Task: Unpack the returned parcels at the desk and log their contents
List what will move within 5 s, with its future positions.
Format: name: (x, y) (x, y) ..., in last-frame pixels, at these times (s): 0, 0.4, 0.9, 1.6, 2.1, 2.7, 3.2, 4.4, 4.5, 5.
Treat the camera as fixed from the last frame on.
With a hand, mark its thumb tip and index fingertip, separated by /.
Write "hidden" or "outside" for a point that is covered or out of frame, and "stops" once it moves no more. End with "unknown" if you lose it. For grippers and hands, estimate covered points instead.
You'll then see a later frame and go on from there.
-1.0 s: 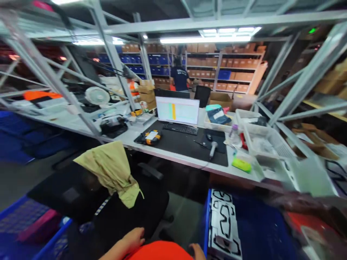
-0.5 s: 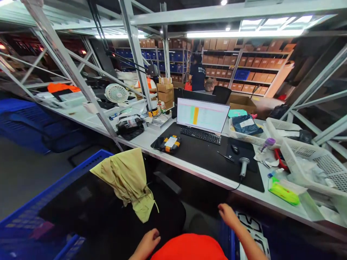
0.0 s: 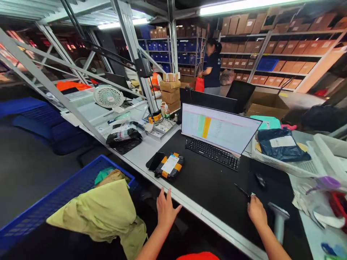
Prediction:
black plastic parcel wrap with yellow tape: (170, 165) (171, 163) (179, 162) (203, 184) (202, 183) (203, 185) (202, 189) (204, 194) (205, 193) (202, 188)
slim black utility knife: (243, 192) (242, 193) (246, 196) (208, 180) (209, 186) (235, 188) (239, 188) (239, 188) (239, 188) (236, 185)
left hand: (176, 205)/(169, 190) (174, 177)/(171, 166) (172, 166)/(171, 166) (193, 187)/(189, 189) (193, 187)/(189, 189) (198, 183)/(199, 182) (202, 191)/(197, 188) (199, 191)/(197, 195) (199, 191)/(196, 195) (196, 186)/(196, 188)
right hand: (251, 203)/(251, 196) (248, 202)/(252, 194) (249, 200)/(251, 200) (212, 184)/(209, 182) (213, 191)/(210, 190) (238, 197)/(238, 190) (205, 181)/(200, 180) (196, 183)/(201, 189) (197, 181)/(201, 187) (241, 195)/(242, 191)

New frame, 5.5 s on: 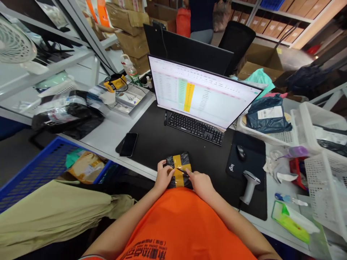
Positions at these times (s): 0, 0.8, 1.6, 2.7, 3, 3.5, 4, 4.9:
slim black utility knife: (184, 172) (177, 174) (178, 174) (189, 182) (213, 165) (220, 170) stops
left hand: (172, 170)/(173, 171) (172, 172)/(173, 174) (174, 172)/(174, 173) (174, 172)/(172, 175) (177, 172)/(172, 176) (175, 175)/(173, 176) (171, 183)/(173, 185) (177, 172)/(180, 166)
right hand: (192, 178)/(187, 169) (187, 180)/(183, 172) (194, 182)/(187, 173) (203, 190)/(197, 180) (218, 172)/(219, 166) (178, 174)/(175, 172) (182, 169)/(186, 169) (188, 165)/(190, 162)

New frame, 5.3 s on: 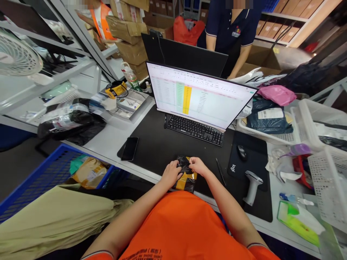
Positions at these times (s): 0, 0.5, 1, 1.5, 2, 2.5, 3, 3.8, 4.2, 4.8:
black plastic parcel wrap with yellow tape: (185, 174) (185, 175) (185, 176) (185, 177) (186, 171) (191, 174) (193, 171) (192, 177) (191, 176) (189, 171)
left hand: (181, 174)/(180, 172) (181, 173)/(181, 171) (179, 174)/(180, 170) (181, 171)/(182, 170) (188, 182)/(186, 180) (183, 190)/(178, 192) (196, 182)/(190, 175) (177, 173)/(181, 161) (188, 181)/(190, 170) (189, 192)/(183, 193)
right hand: (190, 167)/(191, 165) (187, 169)/(183, 167) (184, 172)/(181, 169) (190, 166)/(185, 161) (193, 171)/(194, 169) (206, 165)/(206, 165) (198, 177)/(195, 173) (211, 170)/(207, 169) (201, 179)/(196, 176) (202, 187)/(203, 188)

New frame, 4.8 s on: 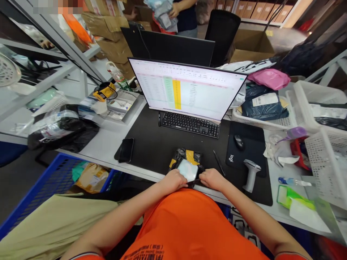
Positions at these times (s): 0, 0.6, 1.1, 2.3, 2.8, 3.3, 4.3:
black plastic parcel wrap with yellow tape: (187, 166) (183, 163) (186, 164) (188, 167) (189, 174) (186, 173) (181, 166)
pale blue-white inner package: (188, 170) (185, 172) (188, 168) (192, 162) (193, 168) (194, 168) (186, 159)
left hand: (188, 187)/(182, 188) (178, 186)/(182, 186) (184, 180)/(182, 183) (192, 172)/(189, 166) (191, 176)/(188, 174) (188, 176)/(190, 176) (173, 156)/(171, 163)
right hand: (201, 180)/(202, 181) (194, 175)/(190, 173) (192, 175)/(187, 172) (191, 172)/(196, 163) (193, 178)/(194, 176) (193, 182)/(191, 183) (190, 166)/(190, 155)

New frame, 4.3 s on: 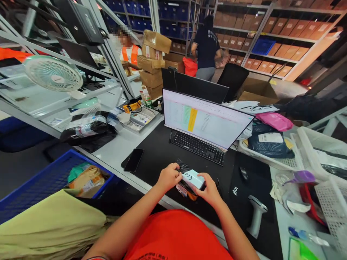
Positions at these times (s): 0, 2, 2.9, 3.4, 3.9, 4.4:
black plastic parcel wrap with yellow tape: (187, 187) (170, 202) (172, 203) (169, 205) (169, 204) (168, 206)
pale blue-white inner package: (193, 180) (182, 175) (181, 176) (182, 179) (183, 182) (184, 186)
gray handheld barcode scanner: (256, 214) hidden (222, 201) (242, 206) (258, 211) (261, 211)
left hand: (181, 175)/(177, 181) (179, 180)/(176, 177) (179, 182)/(175, 178) (179, 184)/(175, 181) (181, 187)/(176, 183) (181, 190)/(175, 185)

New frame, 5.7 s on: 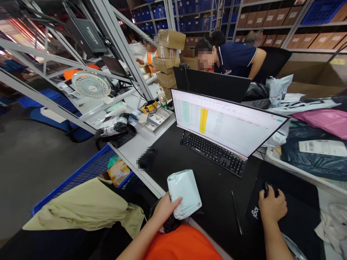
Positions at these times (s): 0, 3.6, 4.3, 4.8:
black plastic parcel wrap with yellow tape: (169, 222) outside hidden hidden
right hand: (263, 190)/(269, 186) outside unknown

